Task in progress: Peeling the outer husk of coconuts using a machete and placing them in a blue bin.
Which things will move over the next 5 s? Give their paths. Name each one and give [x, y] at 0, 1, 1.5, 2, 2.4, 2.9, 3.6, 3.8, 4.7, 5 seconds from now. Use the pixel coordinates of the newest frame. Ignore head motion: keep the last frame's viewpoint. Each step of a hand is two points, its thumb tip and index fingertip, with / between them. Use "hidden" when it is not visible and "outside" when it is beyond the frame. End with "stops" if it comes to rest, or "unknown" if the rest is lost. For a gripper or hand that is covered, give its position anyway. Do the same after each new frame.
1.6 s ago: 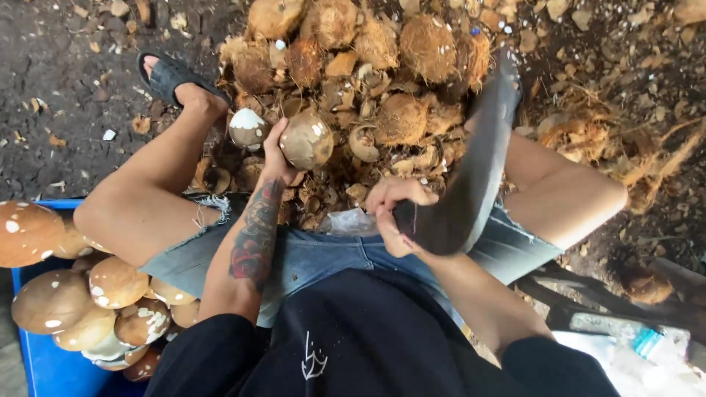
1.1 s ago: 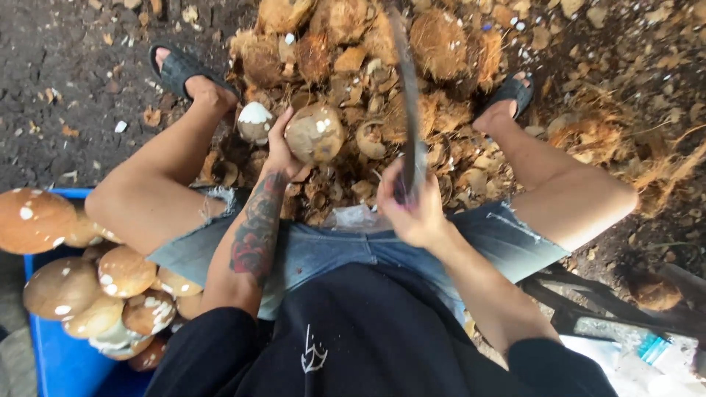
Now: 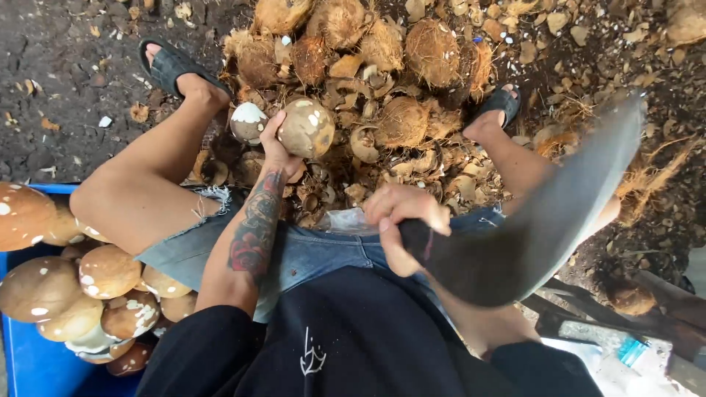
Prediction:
curved machete: [518, 232] [351, 164] [351, 158] [411, 189] [336, 167] [401, 140] [405, 147] [350, 165] [369, 153] [351, 163]
smooth brown coconut with white spots: [306, 128] [305, 127] [308, 125] [304, 126] [302, 126] [308, 132] [308, 138] [311, 135] [320, 143] [321, 143]
left hand: [281, 111]/[301, 109] [280, 101]/[307, 101] [276, 105]/[307, 101] [277, 112]/[301, 109] [273, 99]/[301, 98] [280, 103]/[311, 105] [289, 121]/[308, 119] [288, 118]/[305, 112] [300, 115]/[321, 115] [309, 113]/[323, 121]
right hand: [381, 218]/[385, 219] [357, 203]/[360, 206] [336, 209]/[343, 201] [359, 196]/[363, 198] [352, 208]/[352, 190] [364, 196]/[359, 192] [370, 194]/[376, 196] [354, 197]/[359, 206] [371, 187]/[370, 183] [362, 206]/[360, 203]

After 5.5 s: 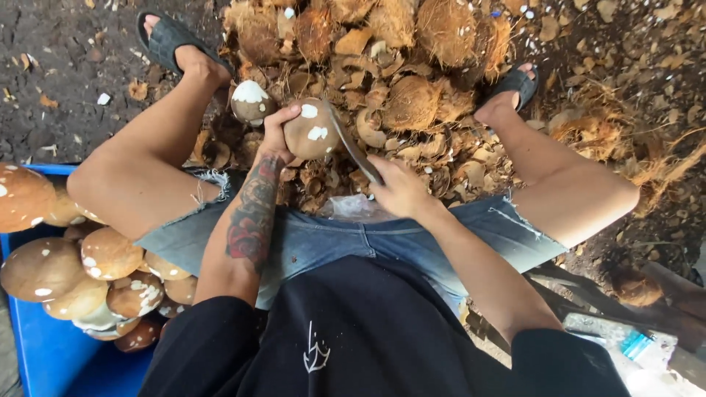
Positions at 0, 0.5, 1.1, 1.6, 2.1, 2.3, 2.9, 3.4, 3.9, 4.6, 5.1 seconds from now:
curved machete: [355, 152] [389, 199] [359, 147] [354, 143] [369, 152] [384, 135] [387, 123] [378, 141] [364, 156] [348, 142] [389, 98]
smooth brown coconut with white spots: [311, 128] [319, 116] [319, 115] [316, 112] [315, 113] [311, 113] [306, 114] [305, 122] [297, 107] [308, 109] [296, 99]
left hand: [299, 107]/[312, 105] [299, 93]/[317, 81] [303, 91]/[322, 92] [293, 81]/[321, 79] [295, 81]/[316, 86] [275, 83]/[306, 86] [278, 79]/[301, 88] [270, 88]/[318, 83] [262, 85]/[289, 79] [280, 91]/[297, 84] [256, 82]/[301, 81]
right hand: [372, 189]/[363, 170] [368, 223]/[368, 227] [368, 188]/[364, 179] [359, 186]/[358, 167] [364, 184]/[369, 191] [382, 170]/[379, 168] [379, 168]/[376, 166] [375, 175]/[375, 176] [359, 185]/[362, 195] [355, 185]/[355, 186] [350, 132]/[353, 132]

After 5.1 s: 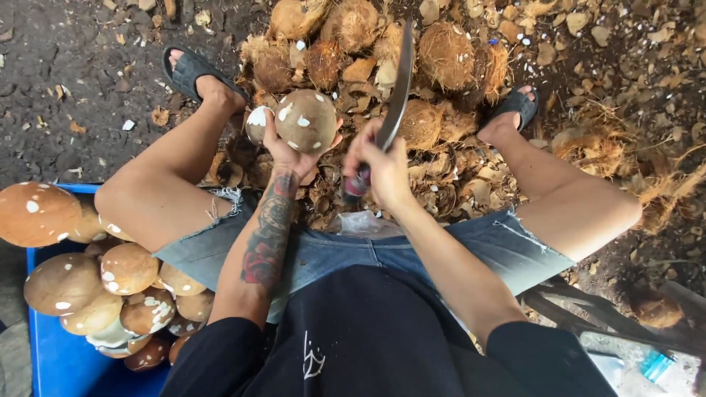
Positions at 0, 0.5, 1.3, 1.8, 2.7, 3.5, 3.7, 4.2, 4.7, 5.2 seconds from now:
curved machete: [393, 116] [353, 161] [353, 151] [366, 144] [369, 146] [356, 157] [362, 156] [432, 107] [348, 164] [401, 108]
smooth brown coconut with white spots: [306, 120] [326, 143] [328, 138] [326, 133] [331, 148] [341, 147] [343, 149] [308, 145] [331, 147] [341, 159]
left hand: [269, 105]/[310, 103] [318, 117]/[322, 123] [304, 114]/[322, 116] [302, 104]/[327, 111] [314, 120]/[333, 122] [330, 118]/[342, 124] [332, 120]/[346, 124] [279, 115]/[324, 109] [315, 123]/[336, 130] [319, 133]/[343, 136]
right hand: [356, 148]/[359, 148] [358, 193]/[358, 190] [357, 179]/[359, 173] [364, 149]/[365, 160] [367, 156]/[368, 177] [354, 177]/[364, 163] [363, 174]/[373, 163] [428, 123]/[416, 130] [343, 184]/[361, 170] [400, 126]/[397, 133]

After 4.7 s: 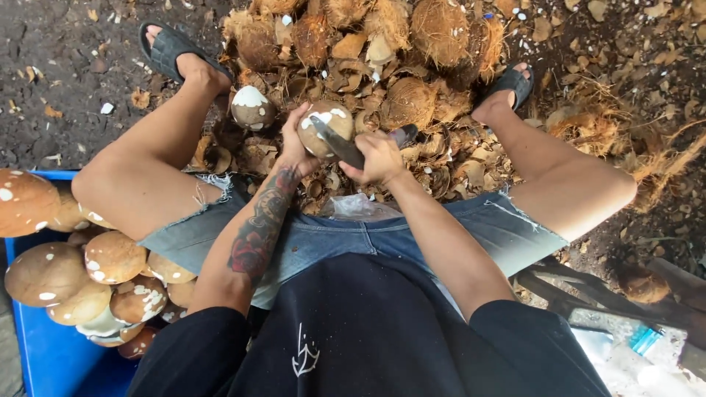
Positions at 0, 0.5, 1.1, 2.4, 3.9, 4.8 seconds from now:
curved machete: [343, 147] [397, 87] [390, 116] [380, 123] stops
smooth brown coconut with white spots: [325, 129] [337, 141] [333, 137] [323, 133] [176, 350] [152, 364]
left hand: [308, 103]/[330, 111] [312, 113]/[337, 117] [312, 128]/[337, 100] [311, 102]/[318, 111] outside/[171, 325] [5, 306]/[73, 252]
right hand: [338, 167]/[357, 152] [397, 106]/[394, 114] [386, 119]/[386, 143] [337, 105]/[338, 107] [196, 336]/[163, 313] [99, 191]/[98, 185]

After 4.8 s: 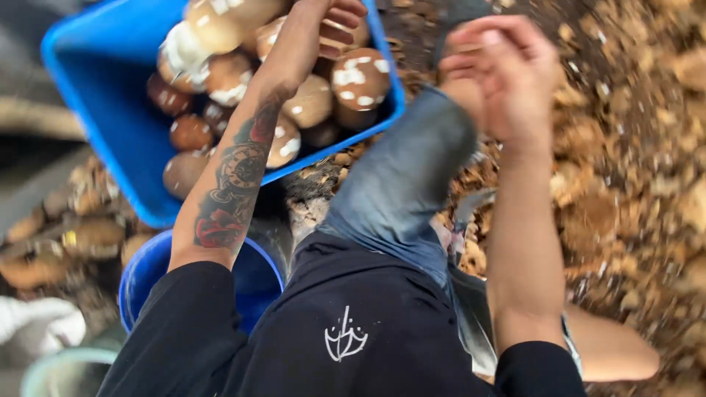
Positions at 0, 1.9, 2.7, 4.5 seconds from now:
curved machete: [463, 221] [667, 396] [592, 246] [475, 218]
hairy brown coconut: hidden [488, 219] [471, 169] [471, 148]
left hand: outside/[362, 21] [525, 206]/[497, 198] [513, 141]/[499, 154] [489, 108]/[491, 125]
right hand: [481, 38]/[476, 32] outside [567, 255]/[571, 254] [457, 244]/[451, 247]

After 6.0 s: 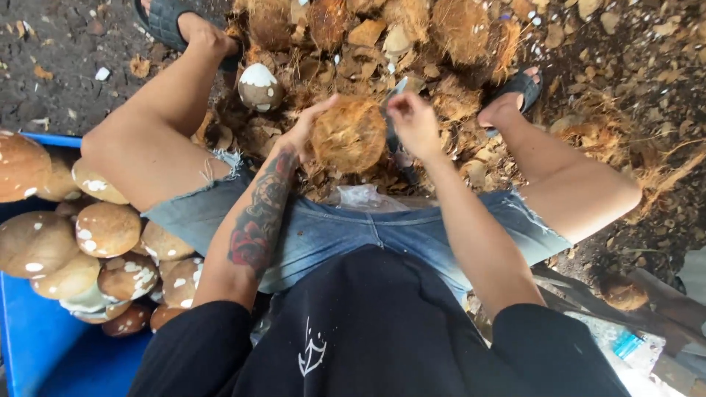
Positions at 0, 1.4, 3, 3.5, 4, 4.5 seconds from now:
hairy brown coconut: [349, 133] [351, 148] [360, 127] [345, 124] [374, 90] [338, 100]
tuft of husk fibers: hidden [349, 108] [563, 97] [598, 145] hidden hidden
left hand: [333, 96]/[354, 105] [344, 105]/[335, 111] [344, 154]/[344, 105] [333, 88]/[343, 91] [369, 93]/[367, 57] [307, 64]/[343, 73]
right hand: [389, 117]/[387, 111] [363, 113]/[352, 110] [504, 118]/[502, 114] [585, 151]/[606, 152] [512, 53]/[507, 52] [321, 76]/[334, 108]

